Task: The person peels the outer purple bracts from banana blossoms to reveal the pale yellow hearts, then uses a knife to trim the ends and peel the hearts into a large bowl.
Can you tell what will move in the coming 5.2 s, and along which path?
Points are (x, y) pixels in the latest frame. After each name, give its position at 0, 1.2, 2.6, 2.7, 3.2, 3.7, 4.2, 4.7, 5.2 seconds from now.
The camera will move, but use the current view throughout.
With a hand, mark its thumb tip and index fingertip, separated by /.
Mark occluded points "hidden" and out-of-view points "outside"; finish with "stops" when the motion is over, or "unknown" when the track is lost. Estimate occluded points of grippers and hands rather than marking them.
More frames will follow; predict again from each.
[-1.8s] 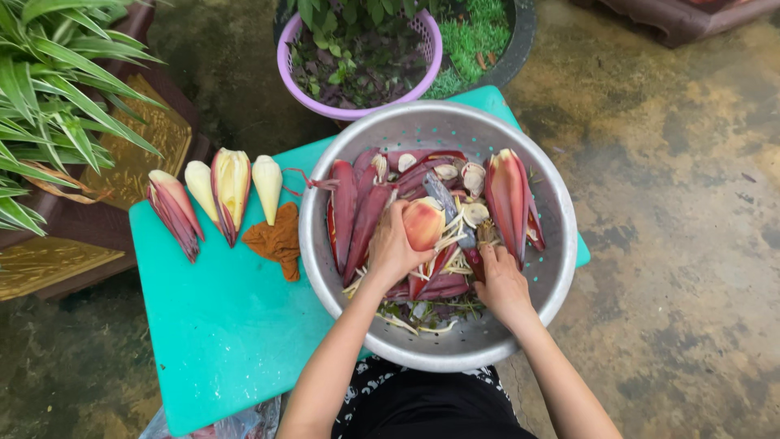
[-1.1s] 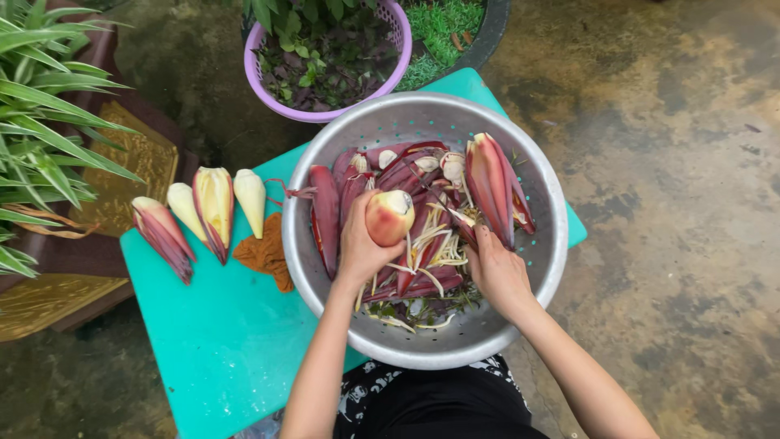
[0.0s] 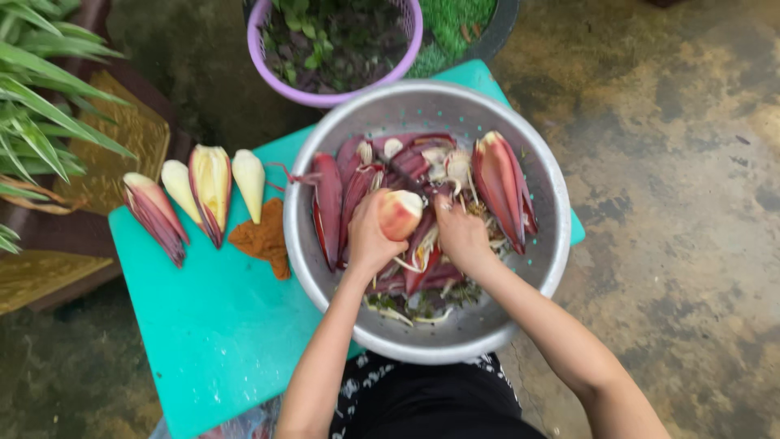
banana blossom heart: (400, 215) (383, 254) (382, 255) (382, 259) (367, 249) (342, 279) (365, 259) (383, 245) (373, 243)
wooden-handled knife: (412, 183) (443, 208) stops
red and yellow bract: hidden hidden hidden hidden (397, 243) (434, 227) (491, 197) (517, 184) (517, 190)
left hand: (402, 241)/(383, 193) (395, 284)/(345, 231) (399, 283)/(373, 225) (394, 292)/(373, 226) (397, 271)/(341, 225) (367, 308)/(330, 250) (388, 281)/(356, 228) (404, 267)/(372, 213) (393, 262)/(359, 212)
right hand: (447, 220)/(445, 203) (400, 279)/(396, 231) (413, 263)/(391, 224) (404, 271)/(386, 230) (405, 262)/(396, 222) (443, 221)/(437, 191) (489, 189)/(489, 167) (526, 168)/(525, 158) (522, 170)/(530, 159)

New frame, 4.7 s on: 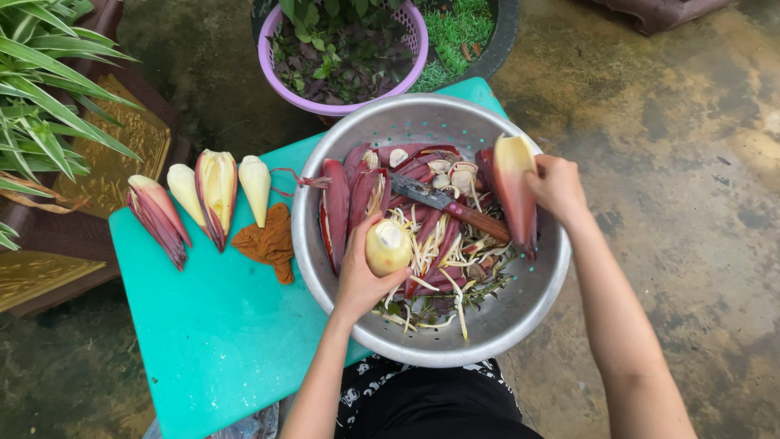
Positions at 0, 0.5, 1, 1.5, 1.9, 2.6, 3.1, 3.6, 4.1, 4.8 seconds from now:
banana blossom heart: (388, 246) (377, 244) (396, 247) (419, 225) (413, 214) (407, 210) (409, 211) (396, 243) (382, 249) (353, 255)
wooden-handled knife: (451, 206) (451, 206) (436, 207) (458, 218) (463, 248) (446, 231) (433, 192) (429, 222) stops
left hand: (408, 269)/(377, 214) (397, 265)/(363, 214) (411, 267)/(381, 212) (432, 251)/(404, 203) (427, 237)/(408, 199) (420, 229)/(404, 199) (419, 236)/(401, 198) (408, 274)/(396, 212) (398, 268)/(370, 223) (367, 283)/(347, 220)
right hand: (526, 173)/(524, 164) (521, 176)/(529, 166) (443, 236)/(441, 214) (474, 253)/(474, 220) (490, 303)/(494, 265) (475, 276)/(474, 255) (450, 232)/(449, 214) (426, 261)/(417, 223) (406, 254)/(395, 223) (402, 247)/(380, 214)

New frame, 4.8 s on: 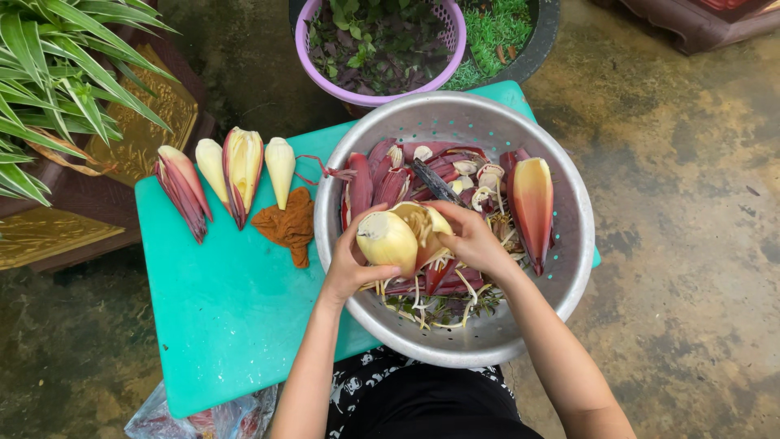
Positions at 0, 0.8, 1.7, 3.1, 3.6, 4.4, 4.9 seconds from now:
banana blossom heart: (386, 243) (402, 249) (411, 225) (409, 234) (409, 223) (403, 239) (355, 220)
yellow bract with pink edges: (427, 232) (530, 182) (536, 203) (545, 201) stops
pale yellow bract with red tip: hidden hidden hidden hidden (434, 220) (444, 214) (474, 205)
left hand: (398, 271)/(384, 208) (408, 279)/(389, 218) (430, 246)/(393, 201) (428, 258)/(400, 210) (432, 241)/(389, 193) (430, 256)/(394, 214) (380, 232)/(328, 205)
right hand: (434, 240)/(416, 205) (537, 175)/(532, 160) (538, 204)/(567, 183) (435, 250)/(422, 207) (438, 232)/(430, 197) (450, 216)/(441, 194) (485, 202)/(484, 192)

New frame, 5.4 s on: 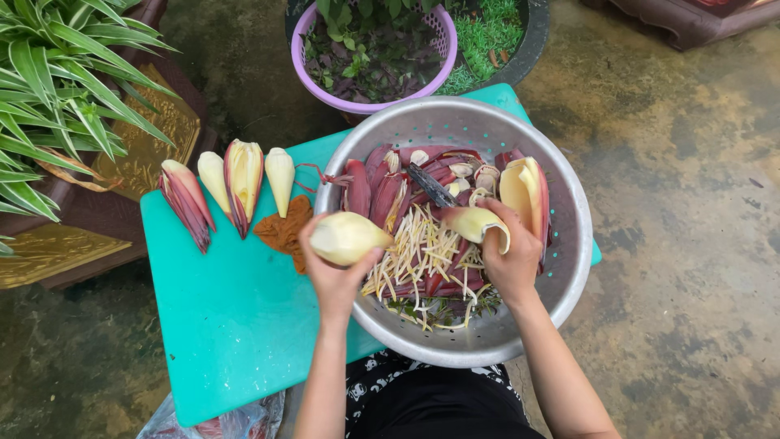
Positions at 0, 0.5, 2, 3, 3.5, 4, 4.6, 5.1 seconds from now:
banana blossom heart: (347, 238) (394, 221) (410, 221) stops
bundle of nested purple bracts: (530, 205) (530, 205) (530, 205) (530, 205) (530, 205) (544, 204) (560, 193) (536, 198)
pale yellow bract with red tip: (477, 224) (548, 206) (525, 212) (496, 236) (568, 242) (517, 206) (526, 194) (504, 197)
left hand: (375, 248)/(321, 217) (416, 240)/(377, 191) (515, 251)/(510, 211) (484, 213)/(477, 196) (525, 238)/(513, 224) (498, 187)/(495, 181) (502, 195)/(501, 166) (500, 241)/(500, 212)
right hand: (492, 225)/(489, 201) (559, 202)/(562, 184) (538, 176)/(543, 198) (501, 219)/(519, 188) (568, 227)/(573, 213) (517, 193)/(520, 181) (534, 175)/(546, 167) (511, 173)/(524, 172)

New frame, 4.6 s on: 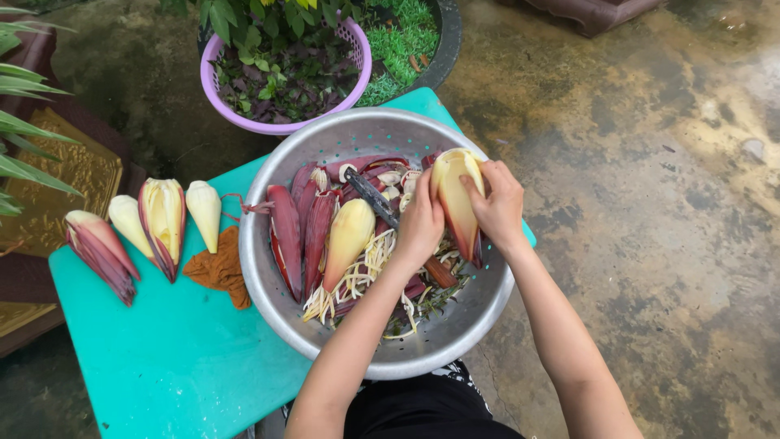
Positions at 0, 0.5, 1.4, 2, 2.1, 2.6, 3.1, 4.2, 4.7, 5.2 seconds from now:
bundle of nested purple bracts: (459, 205) (433, 215) (504, 213) (461, 196) (460, 195) (374, 221) (260, 266) (173, 268) (90, 249) (96, 253)
pale yellow bract with red tip: (458, 198) (438, 203) hidden hidden hidden hidden hidden hidden hidden hidden
left hand: (437, 201)/(432, 173) (444, 246)/(442, 216) (451, 196)/(433, 179) (434, 184)/(427, 186) (437, 182)/(427, 181) (378, 194)/(369, 171) (349, 266)/(294, 208) (219, 284)/(180, 255) (109, 262)/(70, 257) (119, 257)/(64, 249)
right hand: (463, 179)/(473, 170) (441, 179)/(453, 177) (506, 214)/(528, 190) (448, 211)/(469, 181) (447, 210)/(471, 181) (401, 226)/(418, 190) (326, 223)/(351, 208) (232, 248)/(236, 222) (314, 287)/(314, 283) (357, 296)/(358, 295)

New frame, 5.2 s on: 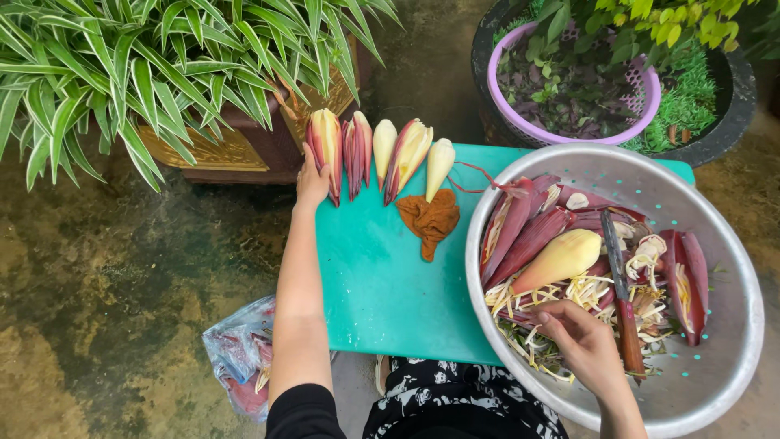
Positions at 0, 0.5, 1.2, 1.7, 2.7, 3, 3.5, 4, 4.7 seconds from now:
banana blossom heart: (559, 260) (559, 260) (559, 260) (559, 260) (581, 273) (591, 259) (585, 260) (587, 263) (603, 282)
wooden-handled knife: (622, 294) (622, 294) (622, 294) (622, 294) (646, 303) (637, 304) (621, 317) (596, 265) (638, 257)
left hand: (329, 162)/(301, 135) (327, 166)/(296, 141) (340, 183)/(313, 151) (333, 181)/(295, 141) (577, 298)/(572, 250) (570, 273)/(593, 237) (570, 275)/(586, 239) (574, 277)/(591, 243) (596, 315)/(593, 245)
right hand: (546, 318)/(540, 315) (571, 315)/(561, 313) (558, 328)/(550, 323) (578, 324)/(573, 318) (632, 336)/(639, 330) (622, 344)/(644, 328) (627, 366)/(638, 354) (605, 293)/(609, 279) (602, 300)/(622, 270)

